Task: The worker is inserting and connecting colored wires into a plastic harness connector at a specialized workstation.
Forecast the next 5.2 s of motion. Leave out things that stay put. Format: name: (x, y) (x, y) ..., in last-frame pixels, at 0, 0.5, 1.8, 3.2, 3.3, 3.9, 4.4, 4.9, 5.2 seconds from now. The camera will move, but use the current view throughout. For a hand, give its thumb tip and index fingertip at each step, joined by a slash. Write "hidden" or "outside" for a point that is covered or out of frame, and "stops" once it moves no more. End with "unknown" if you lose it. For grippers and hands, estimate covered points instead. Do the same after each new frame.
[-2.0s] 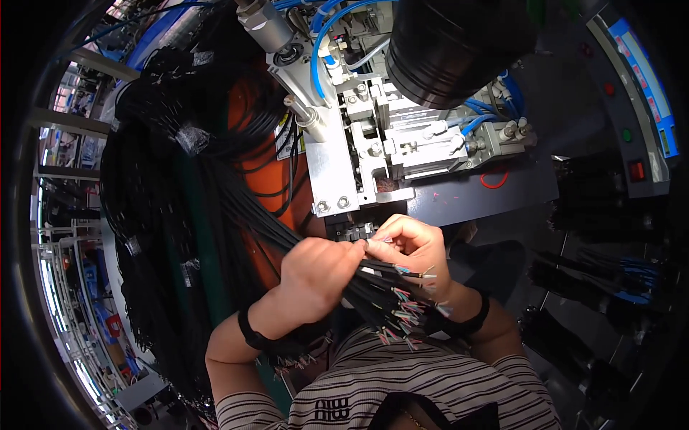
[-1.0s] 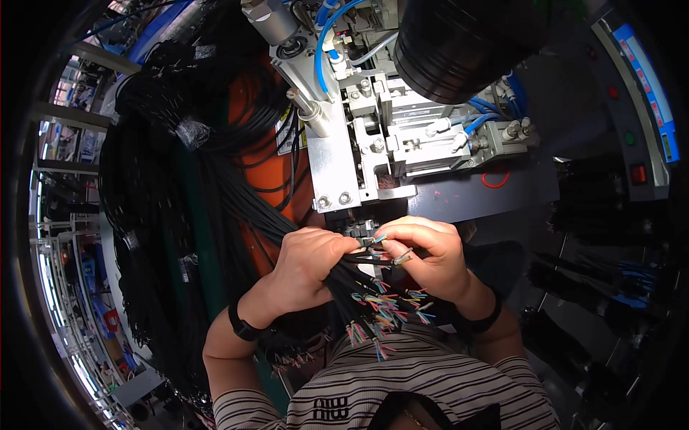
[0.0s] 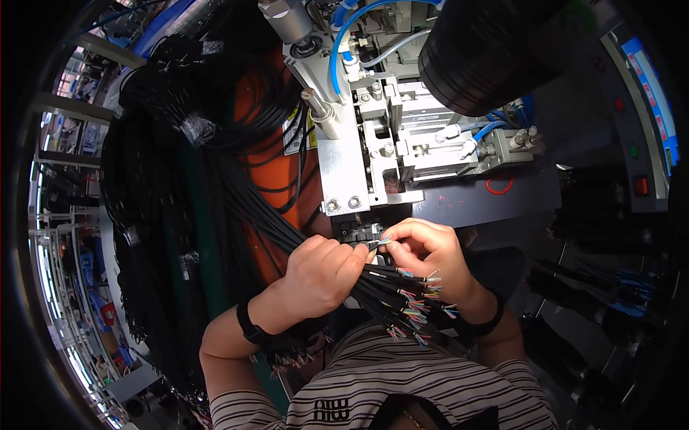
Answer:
bundle of black cables with colored wire ends: (372, 290) (371, 286) (381, 286) stops
left hand: (360, 268)/(362, 250) (364, 269)/(360, 252) (355, 268)/(370, 236) (357, 259)/(371, 232) (358, 260)/(371, 232) (359, 262)/(371, 235) (357, 265)/(375, 233) stops
right hand: (387, 246)/(384, 241) (384, 251)/(384, 238) (387, 231)/(387, 225) (385, 229)/(387, 225) (383, 228)/(386, 226) (385, 229)/(388, 224) stops

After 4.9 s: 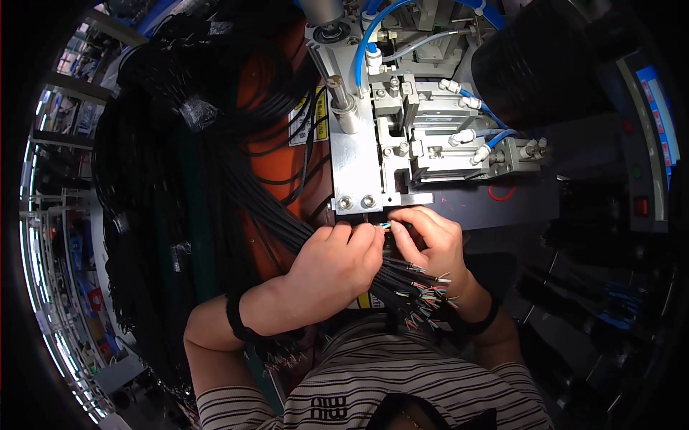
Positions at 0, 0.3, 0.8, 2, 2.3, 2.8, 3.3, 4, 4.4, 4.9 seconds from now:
bundle of black cables with colored wire ends: (388, 282) (385, 282) (387, 281) (359, 291) (361, 287) (363, 287) (362, 286) (369, 288) stops
left hand: (360, 259)/(379, 228) (359, 262)/(381, 229) (360, 258)/(376, 229) (357, 271)/(357, 247) (363, 266)/(368, 240) (362, 260)/(366, 240) (368, 259)/(367, 245) (368, 263)/(365, 248) (365, 263)/(364, 250) (359, 263)/(368, 239)
right hand: (395, 224)/(397, 218) (391, 227)/(393, 219) (392, 227)/(395, 225) (383, 252)/(381, 230) (390, 245)/(388, 229) (390, 245)/(384, 231) (392, 243)/(384, 236) (380, 249)/(379, 238) (382, 246)/(380, 235) (389, 239)/(392, 236)

